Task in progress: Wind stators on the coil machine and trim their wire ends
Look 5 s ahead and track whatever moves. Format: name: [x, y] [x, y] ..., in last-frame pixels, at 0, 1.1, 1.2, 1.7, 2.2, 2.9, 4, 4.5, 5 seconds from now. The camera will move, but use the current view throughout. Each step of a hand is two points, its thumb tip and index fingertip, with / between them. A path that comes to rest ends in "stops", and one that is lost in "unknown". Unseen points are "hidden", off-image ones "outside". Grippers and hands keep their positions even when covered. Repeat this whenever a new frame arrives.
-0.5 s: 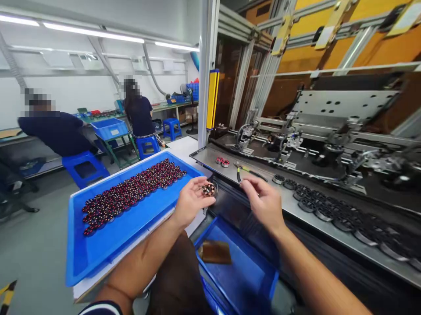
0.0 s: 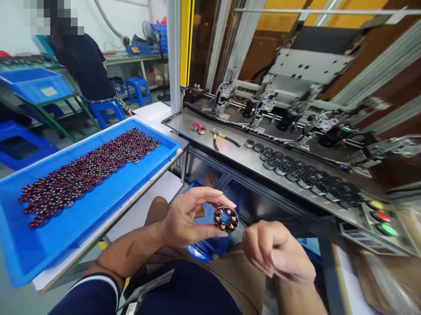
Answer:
left hand: [226, 235]/[223, 194] [228, 247]/[223, 197] [224, 239]/[218, 191] [226, 237]/[239, 200] [224, 236]/[230, 203] [232, 231]/[230, 210] [233, 239]/[231, 211] [231, 239]/[229, 211] [234, 235]/[234, 207]
right hand: [262, 249]/[264, 266] [235, 229]/[241, 251] [233, 242]/[243, 260] [238, 222]/[241, 235] [245, 225]/[244, 238] [241, 216]/[235, 228] [237, 225]/[234, 233] [243, 226]/[239, 226] [236, 237]/[233, 242]

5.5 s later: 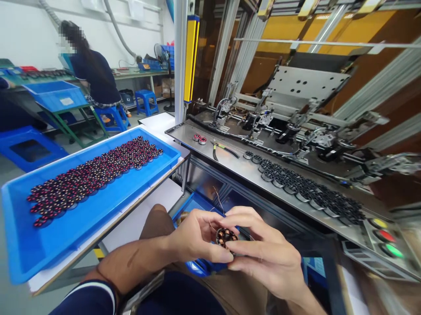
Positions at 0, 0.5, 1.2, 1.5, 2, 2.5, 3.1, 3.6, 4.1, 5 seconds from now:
copper-wound stator: [226, 238] [227, 232] [224, 228] [223, 222] [222, 228] [223, 227] [226, 230] [227, 239] [196, 218] [203, 220]
left hand: [234, 264]/[236, 235] [239, 261]/[235, 219] [213, 229]/[228, 226] [213, 231]/[227, 214] [212, 217]/[224, 227] [208, 216]/[214, 210] [219, 238]/[224, 222] [222, 217]/[228, 247] [189, 190]/[208, 214] [200, 201]/[221, 235]
right hand: [230, 260]/[225, 247] [243, 244]/[247, 245] [239, 229]/[233, 235] [239, 225]/[233, 234] [239, 228]/[231, 232] [238, 224]/[232, 233] [243, 234]/[234, 233] unknown

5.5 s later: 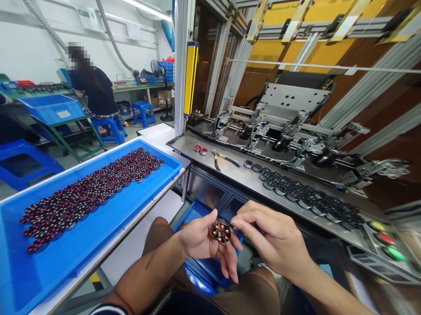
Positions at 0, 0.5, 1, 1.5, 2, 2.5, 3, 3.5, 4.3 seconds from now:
copper-wound stator: [221, 232] [222, 216] [230, 221] [251, 238] [252, 248] [239, 235] [241, 240] [241, 240] [210, 226]
left hand: [214, 204]/[240, 245] [226, 226]/[220, 206] [232, 237]/[225, 211] [240, 231]/[236, 234] [251, 263]/[245, 225] [246, 252]/[247, 225] [249, 259]/[247, 230] [244, 251]/[250, 234] [215, 233]/[216, 215]
right hand: [236, 214]/[236, 230] [241, 210]/[239, 224] [247, 225]/[227, 234] [264, 258]/[237, 231] [251, 248]/[256, 237] [254, 250]/[253, 261] [257, 247]/[259, 264] [252, 252]/[254, 239] [233, 210]/[236, 222]

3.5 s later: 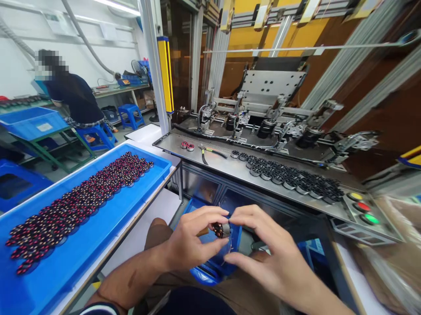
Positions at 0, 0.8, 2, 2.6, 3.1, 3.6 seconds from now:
copper-wound stator: [221, 229] [194, 220] [203, 210] [196, 220] [195, 226] [195, 227]
wire cutters with green-black handles: [208, 152] [208, 152] [235, 254] [219, 250] [219, 256] [219, 251]
left hand: [227, 239]/[230, 223] [199, 227]/[199, 209] [209, 218]/[209, 200] [203, 229]/[202, 209] [197, 225]/[199, 216] [199, 226]/[202, 217]
right hand: [230, 239]/[231, 227] [213, 202]/[218, 213] [233, 262]/[225, 234] [217, 257]/[207, 233] [220, 261]/[208, 233] [221, 254]/[209, 231]

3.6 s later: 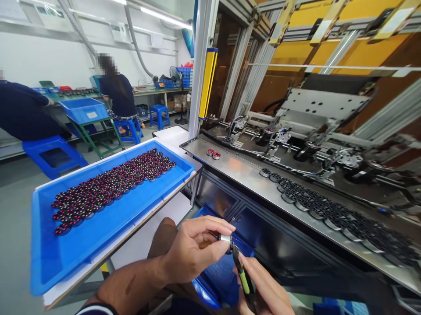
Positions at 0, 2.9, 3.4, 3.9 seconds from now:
copper-wound stator: [224, 242] [201, 230] [125, 201] [143, 181]
wire cutters with green-black handles: [243, 277] hidden [238, 160] [236, 160]
left hand: [229, 243]/[233, 234] [198, 237]/[206, 218] [125, 198]/[127, 194] [149, 183]/[148, 177]

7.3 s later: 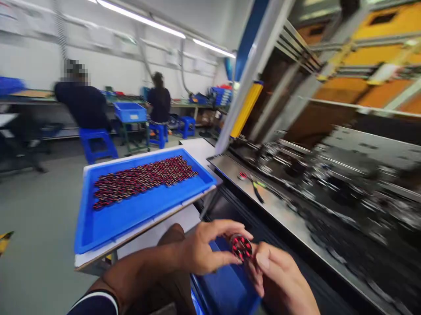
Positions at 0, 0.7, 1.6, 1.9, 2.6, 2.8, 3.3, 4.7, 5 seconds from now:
red-wound stator: [241, 248] [248, 251] [247, 258] [252, 257] [254, 263] [250, 259] [248, 266] [246, 253] [247, 256]
left hand: [246, 271]/[250, 235] [248, 257]/[256, 237] [253, 286]/[249, 230] [248, 276]/[256, 233] [254, 284]/[265, 255] [261, 291]/[259, 253] [259, 283]/[259, 256] [257, 272]/[257, 245] [257, 275]/[259, 248]
right hand: [262, 257]/[265, 286] [243, 264]/[244, 269] [265, 271]/[271, 304] [279, 295]/[278, 297] [271, 274]/[271, 291] [265, 277]/[266, 295] [270, 268]/[263, 281] [263, 273]/[261, 262] [265, 267]/[261, 279]

